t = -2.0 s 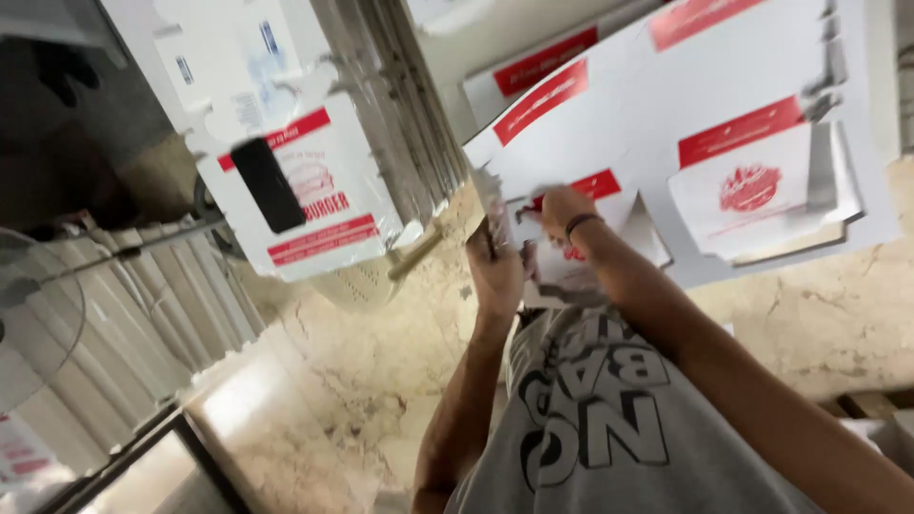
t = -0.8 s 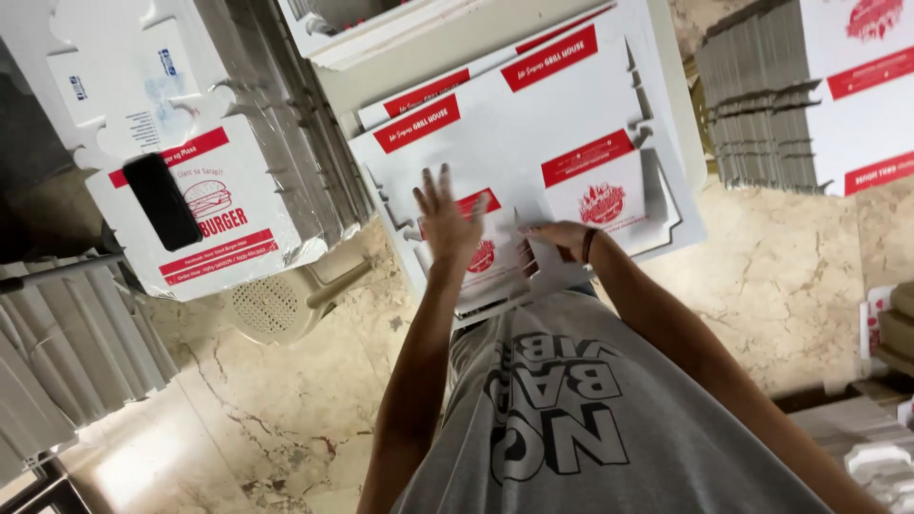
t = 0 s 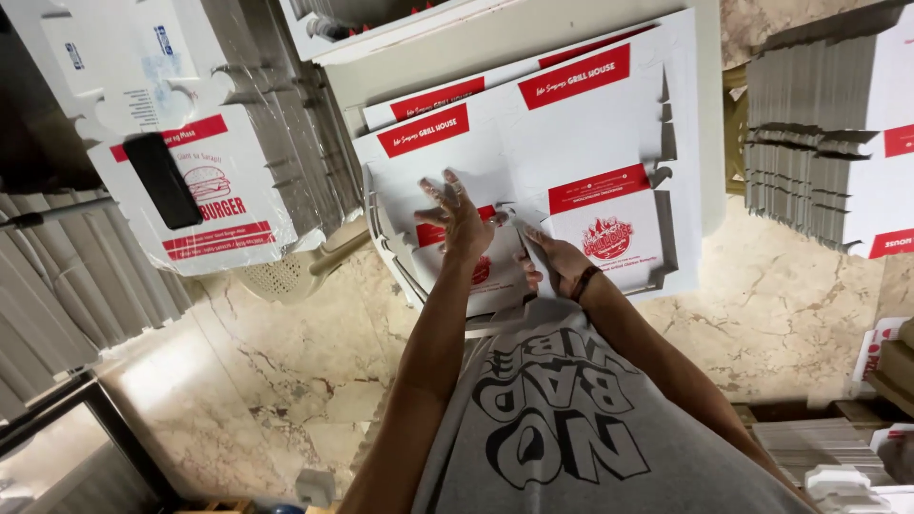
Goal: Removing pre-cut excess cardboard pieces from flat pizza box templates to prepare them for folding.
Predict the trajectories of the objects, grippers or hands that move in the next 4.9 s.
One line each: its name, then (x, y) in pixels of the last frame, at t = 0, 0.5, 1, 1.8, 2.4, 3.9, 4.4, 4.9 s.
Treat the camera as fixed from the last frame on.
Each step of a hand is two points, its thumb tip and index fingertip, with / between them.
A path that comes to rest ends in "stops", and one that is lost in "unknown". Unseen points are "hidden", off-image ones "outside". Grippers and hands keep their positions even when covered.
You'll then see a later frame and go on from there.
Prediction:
die-cut cardboard sheets with white border frame: (531, 178) (513, 187) (511, 198) (524, 189) (518, 179) (522, 182) (507, 196) (510, 187)
left hand: (487, 226)/(447, 173) (513, 215)/(446, 170) (471, 291)/(465, 274) (528, 236)/(517, 242) (504, 217)/(531, 237) (526, 310)/(508, 299) (451, 338)/(459, 304) (532, 111)/(517, 64)
right hand: (526, 228)/(522, 257) (526, 232)/(519, 265) (517, 233)/(514, 257) (541, 219)/(555, 244) (533, 210)/(558, 232) (530, 209)/(538, 211) (596, 250)/(591, 272) (551, 278)/(543, 270)

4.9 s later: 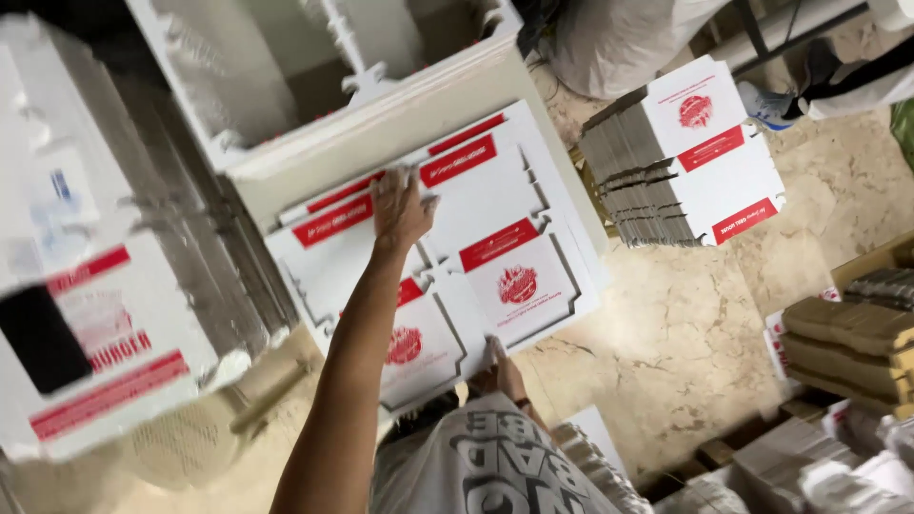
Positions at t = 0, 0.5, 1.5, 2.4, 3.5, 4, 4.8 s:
die-cut cardboard sheets with white border frame: (436, 264) (453, 308) (393, 332) (446, 278) (435, 256) (431, 250) (429, 252)
bunch of red and white box blanks: hidden hidden hidden (505, 251) (493, 226) (492, 222) (495, 231)
left hand: (437, 197)/(415, 165) (470, 232)/(447, 206) (277, 460)/(262, 426) (395, 405)/(398, 399) (558, 278)/(537, 235) (559, 270)/(538, 231) (555, 300)/(547, 251)
right hand: (496, 339)/(486, 338) (506, 364)/(494, 359) (601, 347)/(610, 334) (542, 242)/(558, 218) (572, 258)/(577, 249) (585, 274)/(584, 269) (576, 288)/(582, 285)

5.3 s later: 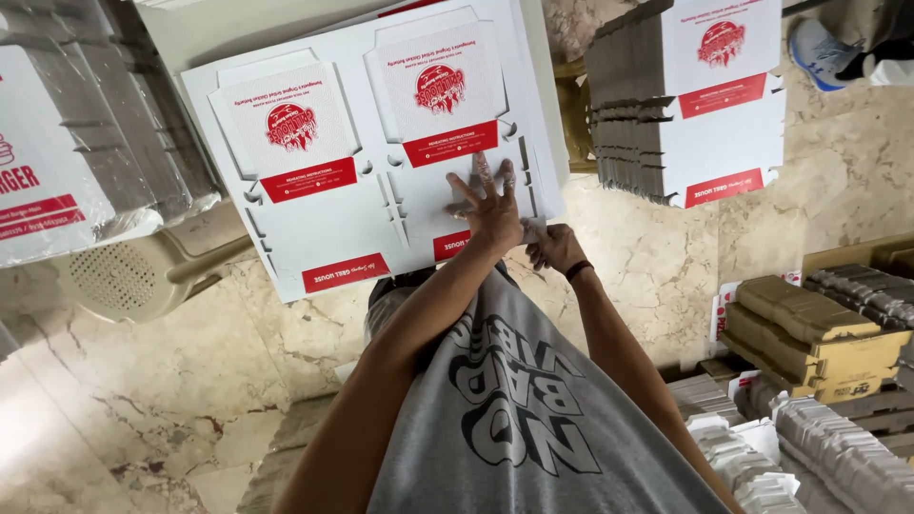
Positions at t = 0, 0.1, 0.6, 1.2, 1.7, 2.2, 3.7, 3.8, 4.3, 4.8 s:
die-cut cardboard sheets with white border frame: (374, 157) (379, 158) (378, 155) (392, 159) (393, 160) (393, 157) (380, 154) (382, 153) (381, 147) (385, 161)
bunch of red and white box blanks: (450, 146) (454, 145) (452, 143) (454, 146) (449, 145) (449, 141) (457, 156) (457, 156) (457, 156) (480, 170)
left hand: (515, 224)/(505, 168) (513, 220)/(508, 164) (481, 218)/(498, 173) (435, 228)/(471, 187) (424, 232)/(468, 193) (429, 223)/(471, 191) (500, 170)/(494, 160) (489, 165)/(484, 153) (482, 165)/(477, 154) (437, 167)/(446, 162)
right hand: (528, 225)/(529, 250) (531, 223)/(540, 251) (537, 223)/(529, 241) (453, 249)/(457, 264) (415, 260)/(417, 280) (422, 265)/(425, 283) (476, 237)/(479, 244) (447, 240)/(452, 243) (502, 227)/(501, 238) (515, 229)/(508, 239)

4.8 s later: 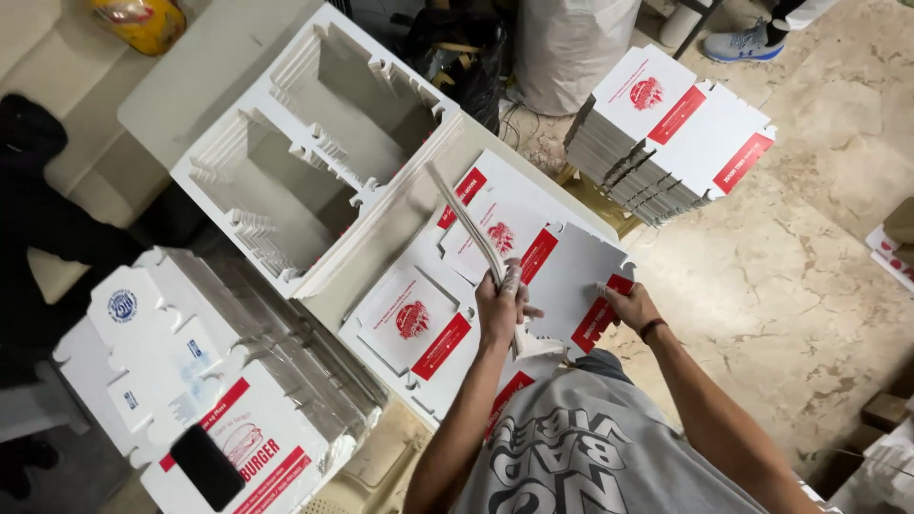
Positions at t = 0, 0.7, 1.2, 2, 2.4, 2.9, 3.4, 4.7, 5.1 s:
die-cut cardboard sheets with white border frame: (478, 303) (473, 298) (470, 301) (470, 301) (470, 301) (470, 301) (479, 286) (489, 279) (484, 278)
bunch of red and white box blanks: (546, 266) (721, 227) (701, 185) (681, 115) (675, 122) stops
left hand: (515, 266)/(518, 263) (588, 252)/(550, 234) (595, 140)/(591, 126) (599, 104)/(615, 58) (597, 98)/(598, 75) (462, 308)/(423, 309) (479, 445)/(463, 453) (513, 343)/(470, 347) (528, 346)/(479, 328)
right hand: (601, 288)/(602, 300) (772, 262)/(780, 292) (803, 198)/(801, 208) (780, 112)/(785, 124) (772, 120)/(775, 121) (684, 235)/(671, 244) (532, 340)/(536, 361) (559, 358)/(550, 344) (558, 353)/(554, 350)

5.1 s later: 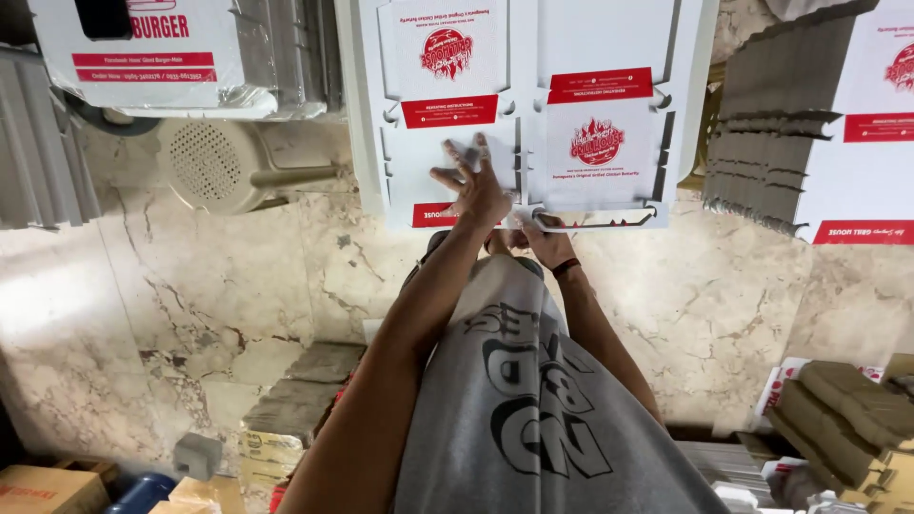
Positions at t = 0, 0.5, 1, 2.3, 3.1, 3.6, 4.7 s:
die-cut cardboard sheets with white border frame: (531, 97) (532, 103) (539, 111) (531, 103) (523, 116) (524, 124) (519, 130)
left hand: (504, 197)/(481, 138) (495, 204)/(490, 145) (491, 210)/(492, 149) (492, 212)/(494, 154) (428, 203)/(465, 212) (420, 195)/(468, 198) (415, 199)/(470, 204)
right hand: (520, 227)/(520, 222) (529, 219)/(530, 231) (531, 219)/(538, 231) (520, 234)/(509, 244) (423, 224)/(422, 241) (393, 234)/(403, 240) (407, 225)/(395, 244)

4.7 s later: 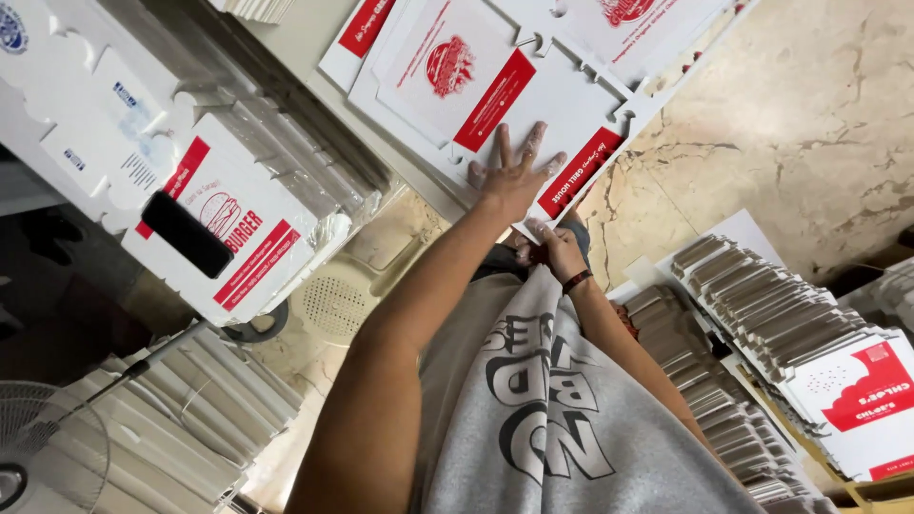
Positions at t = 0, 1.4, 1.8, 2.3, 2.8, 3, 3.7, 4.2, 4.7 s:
die-cut cardboard sheets with white border frame: (554, 50) (542, 50) (534, 29) (537, 23) (534, 20) (533, 30) (539, 8) outside (565, 3)
left hand: (512, 192)/(561, 156) (524, 187)/(567, 157) (464, 190)/(428, 148) (475, 183)/(426, 149) (461, 185)/(440, 152) (453, 187)/(439, 158) (430, 178)/(421, 151) (350, 194)/(349, 131) (442, 149)/(434, 122)
right hand: (523, 218)/(525, 242) (540, 229)/(528, 254) (639, 177)/(655, 181) outside outside outside outside outside outside

